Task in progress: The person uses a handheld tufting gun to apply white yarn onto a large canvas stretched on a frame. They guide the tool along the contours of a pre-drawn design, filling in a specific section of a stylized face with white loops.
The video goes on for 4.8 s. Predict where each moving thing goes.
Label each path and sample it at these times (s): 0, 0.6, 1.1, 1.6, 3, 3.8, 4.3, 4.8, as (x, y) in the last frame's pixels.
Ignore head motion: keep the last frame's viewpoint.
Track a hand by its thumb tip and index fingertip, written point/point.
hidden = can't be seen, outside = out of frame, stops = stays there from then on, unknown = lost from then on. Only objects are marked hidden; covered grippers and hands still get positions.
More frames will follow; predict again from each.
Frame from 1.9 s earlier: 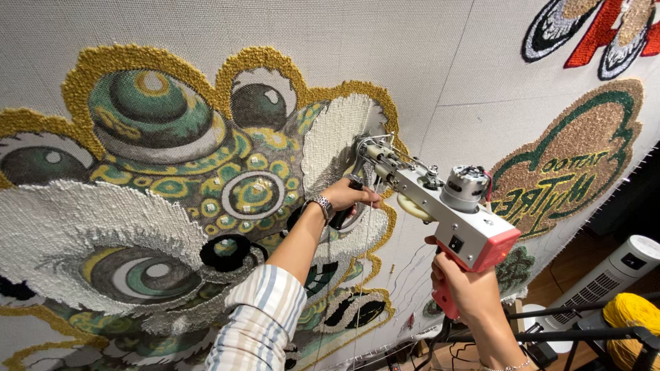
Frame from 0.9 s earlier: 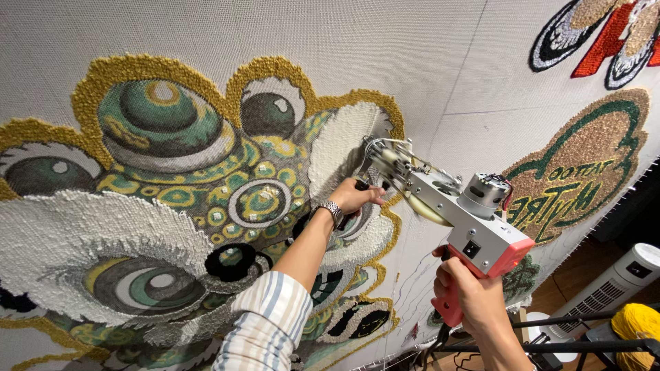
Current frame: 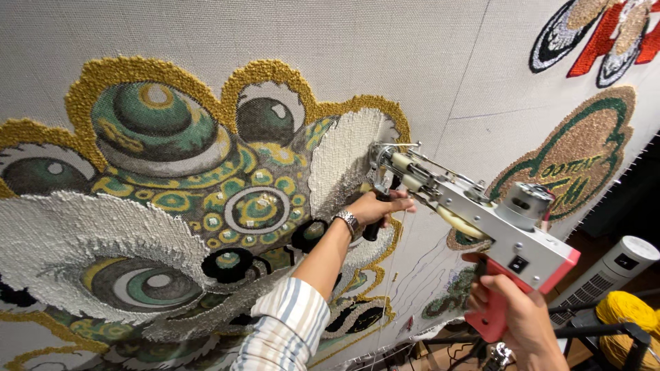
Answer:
silver and pink tufting gun: (493, 227) (527, 251) (521, 250) (515, 240) (466, 212) (468, 194) (471, 186) (473, 181)
left hand: (410, 204)/(407, 198) (423, 227)/(420, 231) (415, 231)/(417, 237) (417, 223)/(412, 231) (386, 191)/(371, 213) (386, 170)/(372, 190) (387, 162)/(373, 187) (386, 158)/(374, 178)
right hand: (488, 279)/(479, 266) (524, 312)/(496, 292) (522, 308)/(518, 321) (513, 296)/(510, 300) (462, 256)/(458, 256) (462, 239)/(454, 237) (465, 232)/(459, 231) (468, 227)/(462, 226)

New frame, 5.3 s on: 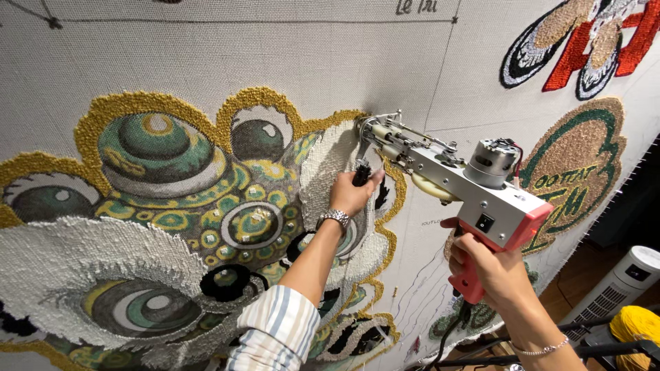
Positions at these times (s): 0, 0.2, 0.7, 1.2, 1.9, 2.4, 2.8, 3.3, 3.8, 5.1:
silver and pink tufting gun: (466, 190) (487, 200) (553, 227) (558, 293) (543, 315) (562, 326) (572, 331) (594, 351) (581, 347) (508, 250)
left hand: (384, 174)/(373, 191) (402, 191)/(402, 185) (441, 212)/(441, 219) (440, 275)/(444, 271) (426, 311)/(433, 309) (436, 327)/(441, 328) (446, 333)/(447, 338) (458, 349)/(457, 354) (454, 347)/(450, 347) (411, 243)/(405, 252)
right hand: (459, 238)/(450, 232) (482, 251)/(474, 237) (564, 294)/(530, 266) (573, 353)/(552, 334) (562, 370)/(546, 364) outside outside outside outside (517, 304)/(501, 304)

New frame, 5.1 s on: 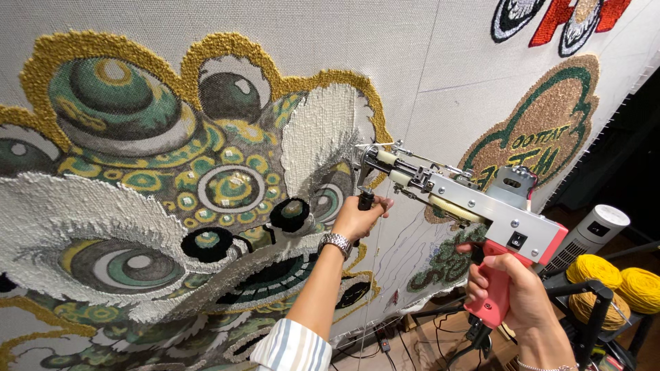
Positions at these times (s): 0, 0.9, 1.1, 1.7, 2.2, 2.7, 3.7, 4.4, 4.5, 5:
silver and pink tufting gun: (485, 207) (448, 189) (428, 191) (415, 189) (418, 183) (421, 180) (423, 178) (424, 167) (425, 166) (429, 160)
left hand: (391, 202)/(386, 212) (373, 188)/(370, 193) (363, 183)/(361, 187) (346, 172)/(337, 186) (346, 169)/(337, 182) (349, 165)/(338, 179) (353, 159)/(342, 174) (349, 150)/(341, 164) (350, 148)/(341, 162) (352, 144)/(342, 158)
right hand: (490, 257)/(474, 258) (446, 237)/(430, 230) (422, 231)/(416, 229) (401, 228)/(395, 229) (403, 224)/(395, 223) (406, 219)/(399, 220) (413, 219)/(406, 215) (416, 209)/(413, 208) (417, 207)/(415, 207) (420, 204)/(416, 205)

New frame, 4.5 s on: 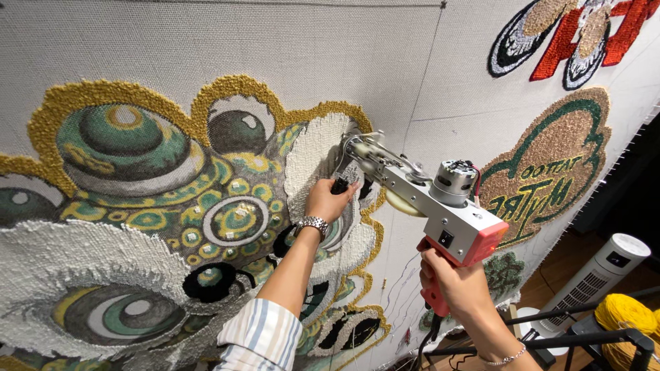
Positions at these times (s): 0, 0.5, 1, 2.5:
silver and pink tufting gun: (432, 205) (436, 200) (437, 195) (445, 189)
left hand: (355, 186)/(346, 199) (356, 182)/(346, 196) (358, 176)/(347, 192) (363, 167)/(350, 185)
right hand: (426, 249)/(423, 249) (429, 247)/(425, 247) (432, 244)/(426, 240) (439, 241)/(432, 237)

